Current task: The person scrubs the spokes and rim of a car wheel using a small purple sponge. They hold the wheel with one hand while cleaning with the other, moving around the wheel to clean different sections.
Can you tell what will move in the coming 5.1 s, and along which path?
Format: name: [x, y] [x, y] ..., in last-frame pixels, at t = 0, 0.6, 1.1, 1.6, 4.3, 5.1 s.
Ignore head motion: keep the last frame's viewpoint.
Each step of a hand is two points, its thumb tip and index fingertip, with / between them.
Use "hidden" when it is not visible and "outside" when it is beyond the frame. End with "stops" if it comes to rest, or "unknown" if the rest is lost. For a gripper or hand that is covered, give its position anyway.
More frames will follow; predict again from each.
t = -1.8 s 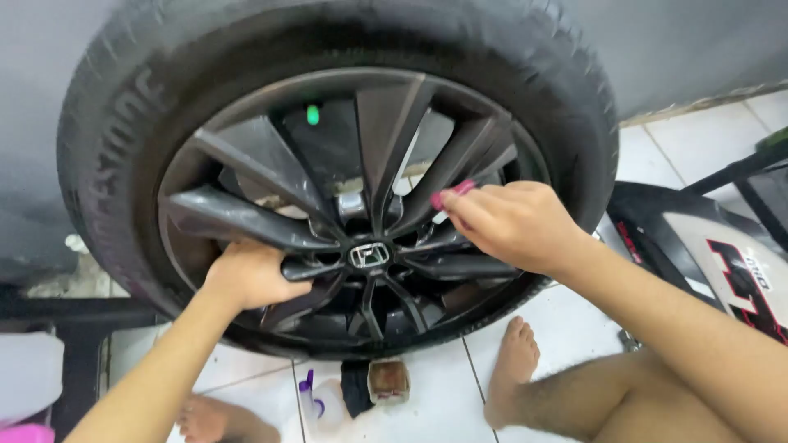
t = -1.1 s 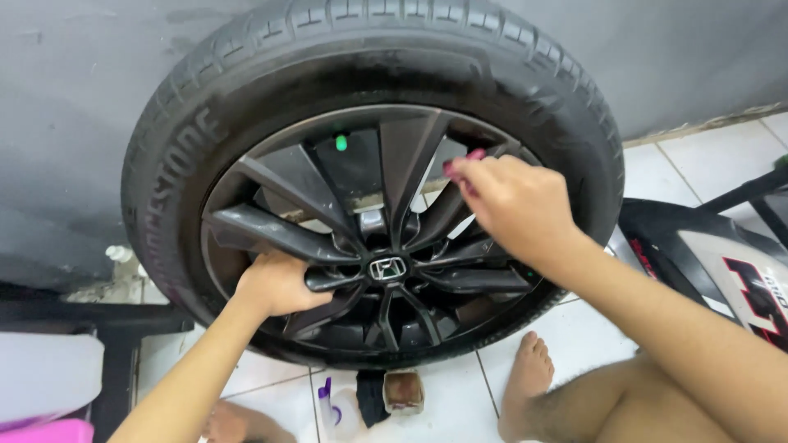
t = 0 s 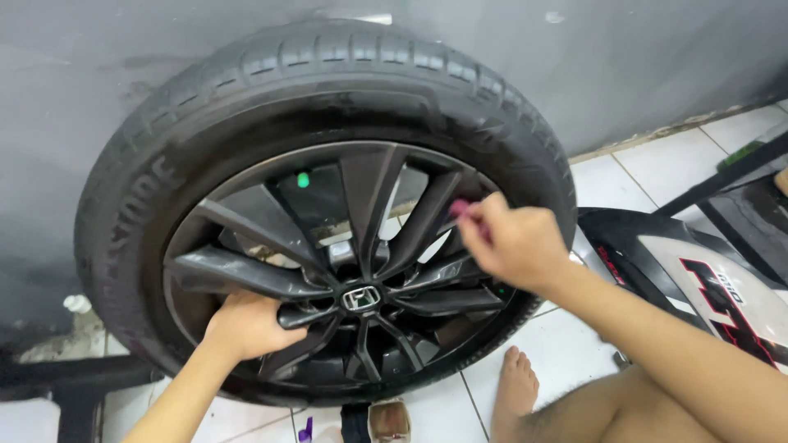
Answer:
small purple sponge: [468, 215] [453, 238] [458, 219] [470, 207] [459, 268] [412, 293]
left hand: [304, 323]/[306, 287] [308, 330]/[303, 269] [333, 324]/[304, 280] [337, 327]/[309, 276] unknown
right hand: [465, 219]/[476, 212] [449, 244]/[472, 244] [457, 228]/[473, 222] [461, 215]/[479, 211] [459, 271]/[470, 267] [417, 294]/[421, 288]

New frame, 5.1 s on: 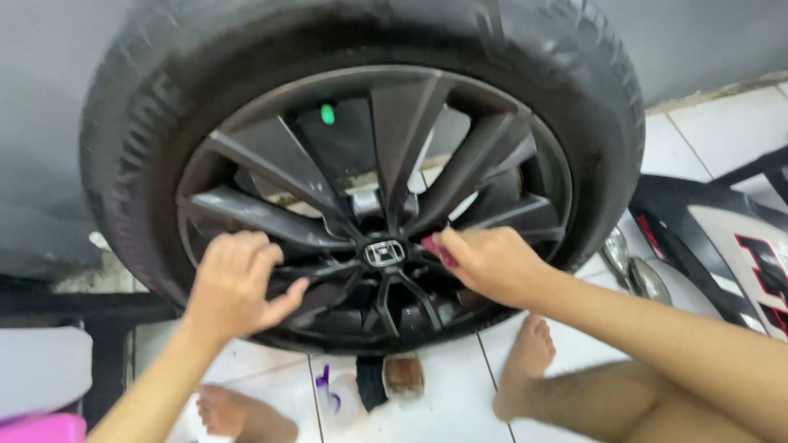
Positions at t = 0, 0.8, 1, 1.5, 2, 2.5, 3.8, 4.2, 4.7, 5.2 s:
small purple sponge: [437, 250] [427, 246] [422, 235] [417, 212] [397, 204] [398, 215] [390, 141] [375, 170] [357, 207] [324, 213]
left hand: [303, 280]/[277, 254] [333, 287]/[298, 270] [330, 286]/[297, 271] [328, 284]/[297, 268] [329, 285]/[300, 268] [329, 286]/[300, 266] [322, 281]/[298, 267] stops
right hand: [443, 251]/[448, 245] [429, 245]/[431, 240] [423, 238]/[426, 232] [419, 214]/[425, 208] [403, 216]/[411, 210] [400, 207]/[409, 205] [387, 144]/[393, 138] [367, 176]/[387, 174] [367, 215]/[372, 206] [318, 209]/[328, 197]

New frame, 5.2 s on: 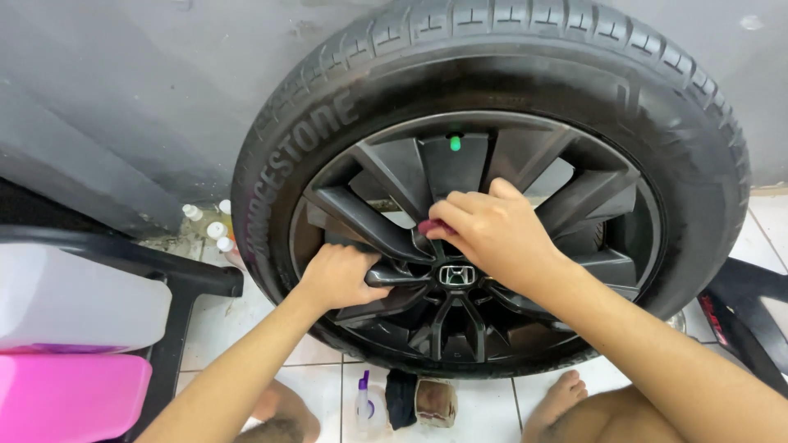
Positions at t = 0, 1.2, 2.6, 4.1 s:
small purple sponge: [430, 228] [407, 166] [366, 168] [424, 252]
right hand: [426, 223]/[436, 214] [395, 171]/[416, 170] [366, 170]/[375, 167] [412, 247]/[422, 250]

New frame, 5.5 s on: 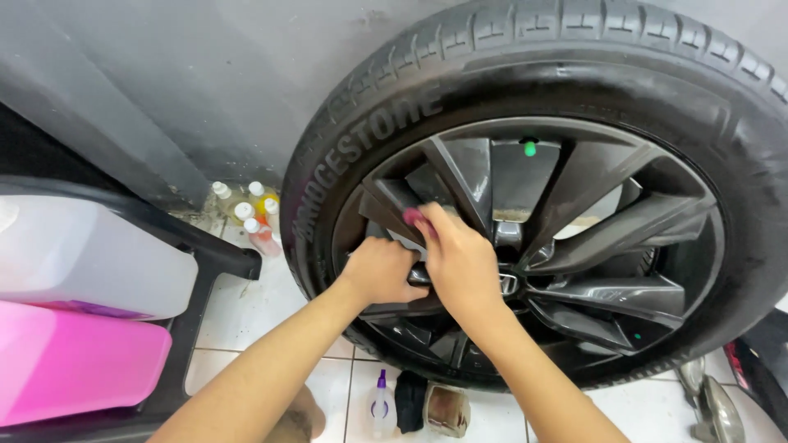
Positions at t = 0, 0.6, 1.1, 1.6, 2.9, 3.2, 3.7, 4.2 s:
small purple sponge: [416, 219] [454, 252] [436, 268] [432, 249] [385, 226] [385, 230] [370, 221] [414, 232]
left hand: [429, 293]/[399, 276] [429, 308]/[418, 259] [457, 287]/[440, 239] [434, 258]/[428, 244] [382, 231]/[376, 225] [384, 235]/[378, 229] [383, 229]/[373, 223] [412, 236]/[401, 229]
right hand: [413, 218]/[413, 218] [447, 248]/[453, 247] [434, 275]/[444, 253] [450, 292]/[455, 249] [477, 298]/[463, 245] [473, 298]/[463, 247] [464, 292]/[461, 244] [462, 288]/[458, 248]

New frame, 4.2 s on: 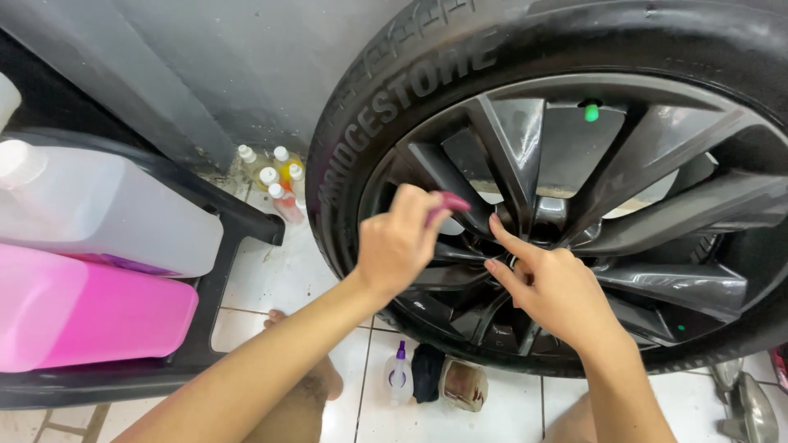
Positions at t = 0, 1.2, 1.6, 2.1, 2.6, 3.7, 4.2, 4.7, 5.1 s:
small purple sponge: [447, 204] [483, 258] [473, 257] [467, 261] [443, 263] [499, 275] [505, 280] [496, 284] [497, 288]
left hand: [444, 208]/[434, 200] [464, 252]/[479, 239] [436, 273]/[441, 232] [435, 269]/[434, 232] [426, 268]/[433, 232] stops
right hand: [495, 267]/[492, 224] [474, 263]/[496, 242] [462, 261]/[484, 250] [455, 264]/[468, 254] [441, 273]/[440, 257] [497, 293]/[501, 278] [510, 294]/[509, 282] [496, 297]/[504, 281] [500, 294]/[501, 286]

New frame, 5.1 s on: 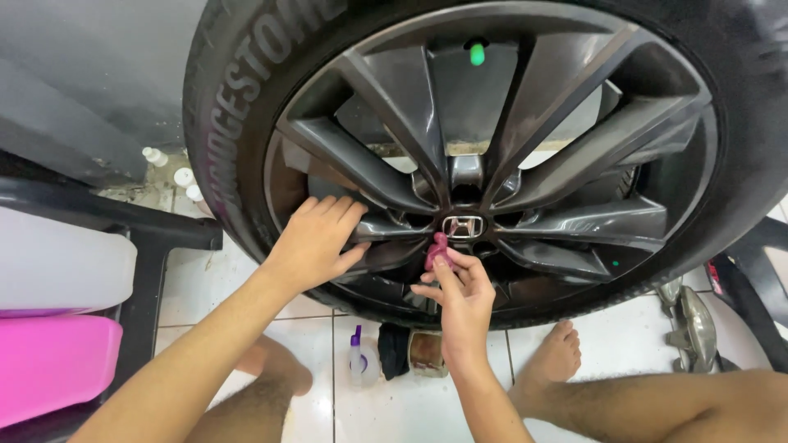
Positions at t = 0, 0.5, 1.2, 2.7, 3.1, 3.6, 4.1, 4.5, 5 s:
small purple sponge: [437, 252] [466, 238] [461, 232] [452, 262] [458, 285] [456, 282] [447, 293] [429, 293] [422, 312]
left hand: [364, 245]/[363, 210] [364, 244]/[363, 211] [362, 243]/[362, 210] [380, 242]/[365, 212] [379, 241]/[363, 211] [385, 240]/[367, 209] [387, 241]/[367, 210] [394, 244]/[376, 214] [400, 246]/[366, 223]
right hand: [440, 258]/[443, 249] [469, 245]/[479, 238] [451, 232]/[471, 224] [440, 264]/[449, 259] [452, 284]/[458, 280] [449, 284]/[453, 271] [437, 292]/[443, 283] [419, 291]/[425, 289] [418, 308]/[422, 306]

